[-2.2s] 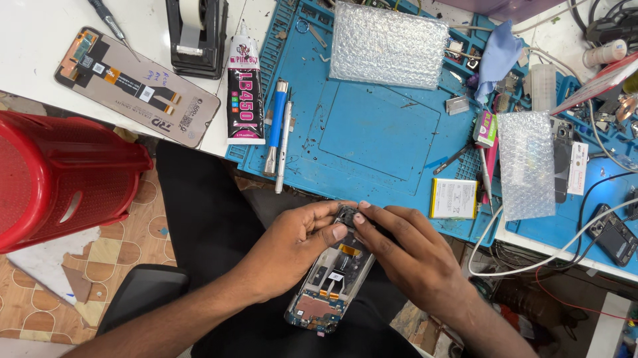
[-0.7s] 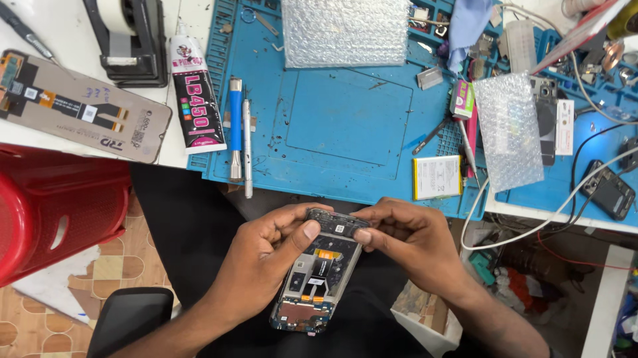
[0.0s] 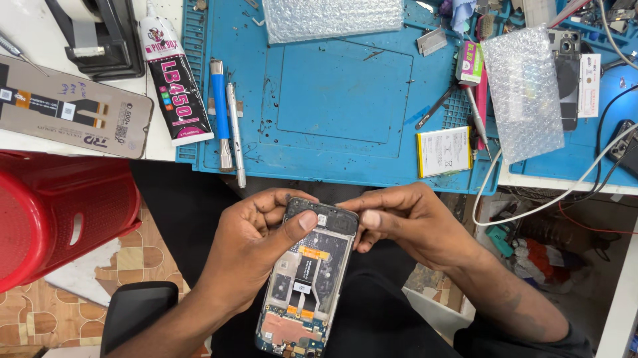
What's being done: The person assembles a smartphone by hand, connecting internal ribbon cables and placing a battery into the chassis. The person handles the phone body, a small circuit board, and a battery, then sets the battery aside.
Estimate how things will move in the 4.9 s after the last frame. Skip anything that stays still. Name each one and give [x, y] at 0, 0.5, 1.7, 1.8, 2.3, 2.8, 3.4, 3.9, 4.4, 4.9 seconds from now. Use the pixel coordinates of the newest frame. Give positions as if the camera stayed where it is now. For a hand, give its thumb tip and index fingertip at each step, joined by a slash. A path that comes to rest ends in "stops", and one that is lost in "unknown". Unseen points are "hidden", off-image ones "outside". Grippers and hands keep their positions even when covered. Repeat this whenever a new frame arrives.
open smartphone chassis: [307, 278] [306, 270] [319, 279] [316, 275] [317, 283] [325, 288] [349, 294] [324, 283] [332, 294] [333, 293]
small black speaker cover module: [324, 217] [316, 220] [329, 211] [330, 214] [331, 225] [336, 224] [351, 221] [347, 238] [348, 252] [349, 251]
left hand: [309, 218]/[314, 207] [319, 227]/[320, 213] [301, 214]/[329, 200] [305, 220]/[331, 201] [312, 236]/[330, 213] [302, 228]/[334, 202] [308, 240]/[334, 202] [323, 251]/[333, 207] [328, 277]/[346, 215] [323, 271]/[343, 215]
right hand: [367, 217]/[343, 207] [356, 230]/[341, 213] [357, 219]/[347, 206] [353, 225]/[346, 194] [343, 238]/[337, 206] [352, 233]/[345, 209] [365, 221]/[357, 205] [344, 253]/[338, 222] [348, 272]/[337, 240] [344, 267]/[337, 238]

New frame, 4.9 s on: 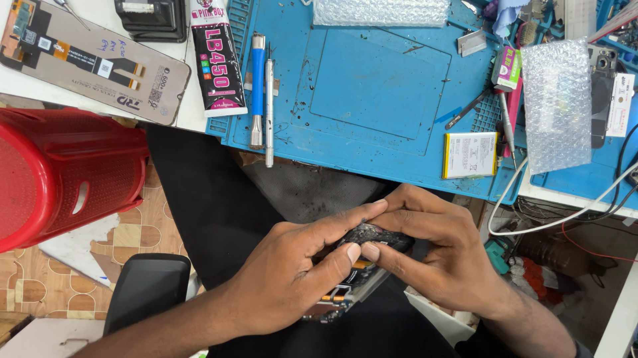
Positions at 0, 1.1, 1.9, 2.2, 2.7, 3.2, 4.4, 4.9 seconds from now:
open smartphone chassis: [357, 276] [347, 297] [344, 296] [344, 296] [337, 291] [340, 293] [333, 288] [334, 285]
small black speaker cover module: [377, 237] [350, 219] [348, 218] [347, 217] [342, 212] [344, 214] stops
left hand: [351, 253]/[374, 200] [347, 261]/[351, 190] [348, 260]/[350, 190] [348, 259]/[350, 189] [341, 255]/[346, 183] [342, 256]/[346, 184] [341, 233]/[354, 193] [341, 230]/[355, 192]
right hand: [370, 252]/[364, 223] [369, 242]/[364, 214] [369, 250]/[362, 218] [368, 249]/[362, 218] [354, 245]/[355, 205] [351, 239]/[356, 209] [360, 235]/[360, 203] [366, 241]/[361, 207]

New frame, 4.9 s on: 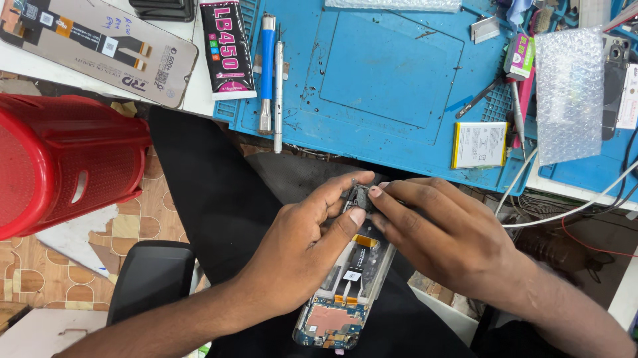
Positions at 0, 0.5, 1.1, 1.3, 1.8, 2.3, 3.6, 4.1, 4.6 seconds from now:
small black speaker cover module: [363, 198] [430, 184] [383, 201] [377, 200] [375, 199] [372, 201] [379, 212] stops
left hand: [356, 216]/[369, 178] [358, 216]/[371, 178] [359, 215]/[372, 179] [358, 217]/[372, 178] [360, 218]/[373, 177] [359, 205]/[375, 187] [357, 209]/[375, 192] [353, 206]/[374, 193] [359, 222]/[373, 180]
right hand: [380, 227]/[377, 192] [444, 186]/[437, 177] [407, 221]/[412, 202] [395, 226]/[400, 210] [397, 226]/[392, 209] [406, 229]/[384, 209] [405, 238]/[391, 204] [406, 232]/[391, 203] [391, 225]/[382, 202]

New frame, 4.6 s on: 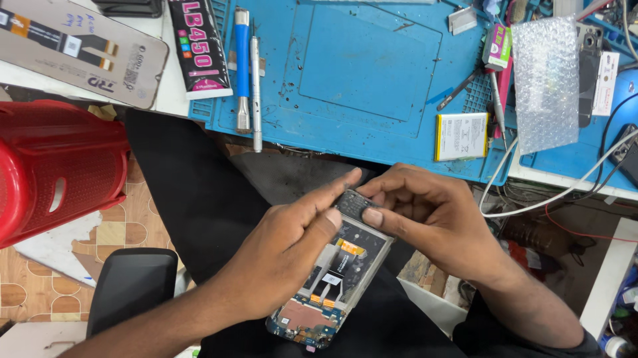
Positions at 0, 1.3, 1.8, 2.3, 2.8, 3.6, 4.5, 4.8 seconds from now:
open smartphone chassis: [334, 271] [354, 260] [360, 222] [352, 214] [369, 101] [358, 89] stops
small black speaker cover module: [361, 209] [378, 224] [406, 183] [414, 183] [435, 109] [409, 102] stops
left hand: [342, 217]/[357, 174] [351, 242]/[359, 180] [355, 230]/[348, 172] [352, 182]/[359, 173] [324, 90]/[308, 41] [353, 131]/[370, 87] [355, 132]/[367, 87] [348, 133]/[353, 94]
right hand: [376, 219]/[366, 196] [398, 236]/[386, 219] [422, 195]/[407, 190] [416, 189]/[393, 184] [437, 105]/[412, 105] [406, 102]/[417, 79] [394, 122]/[428, 76] [412, 128]/[432, 88]

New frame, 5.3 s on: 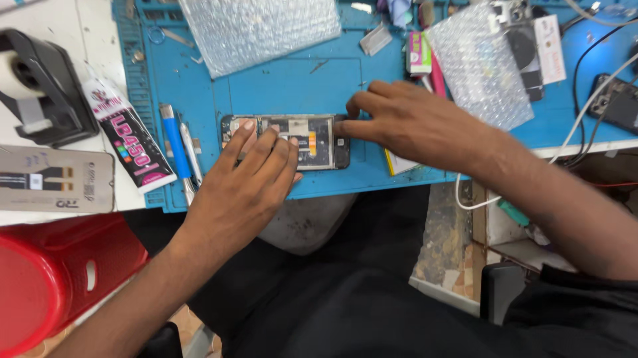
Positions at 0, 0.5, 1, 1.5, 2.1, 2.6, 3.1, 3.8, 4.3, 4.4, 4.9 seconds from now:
open smartphone chassis: [286, 142] [281, 127] [277, 125] [273, 134] [248, 134] [255, 139] [260, 138] [264, 136] [264, 134] [268, 134] [260, 134]
small black speaker cover module: [341, 142] [339, 134] [337, 127] [333, 131] [316, 130] [306, 131] [313, 128] [314, 127] [305, 119] [303, 119] [335, 128]
left hand: [295, 178]/[288, 143] [298, 167]/[283, 129] [293, 161]/[281, 129] [299, 173]/[305, 140] [271, 170]/[275, 130] [267, 182]/[269, 144] [273, 180]/[271, 146] [277, 187]/[271, 149] [281, 185]/[273, 143] [283, 189]/[274, 143] [270, 172]/[268, 137]
right hand: [371, 135]/[335, 126] [370, 113]/[326, 116] [360, 118]/[359, 109] [336, 160]/[341, 138] [312, 138]/[329, 133] [295, 133]/[324, 121] [309, 128]/[328, 116] [304, 117]/[334, 119] [293, 115]/[323, 128] [292, 115]/[322, 129] [331, 110]/[345, 117]

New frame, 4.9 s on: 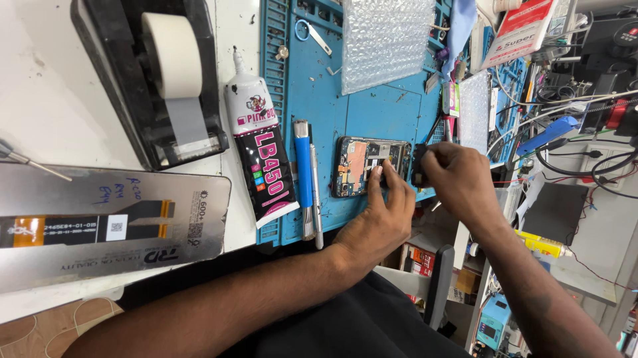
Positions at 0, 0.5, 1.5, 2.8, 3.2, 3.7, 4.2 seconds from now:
open smartphone chassis: [373, 166] [373, 170] [372, 171] [397, 178] [412, 170] [432, 157] [418, 151]
small black speaker cover module: [421, 165] [416, 163] [414, 162] [438, 171] [435, 163] [448, 173] [432, 159]
left hand: [384, 202]/[391, 172] [391, 204]/[394, 176] [388, 200]/[393, 177] [425, 208]/[428, 168] [434, 192]/[436, 159] [449, 178]/[461, 157] [429, 156]/[438, 134]
right hand: [427, 153]/[423, 156] [418, 158]/[418, 165] [413, 156]/[419, 164] [446, 178]/[440, 178] [449, 172]/[435, 166] [445, 190]/[462, 172] [434, 178]/[446, 161]

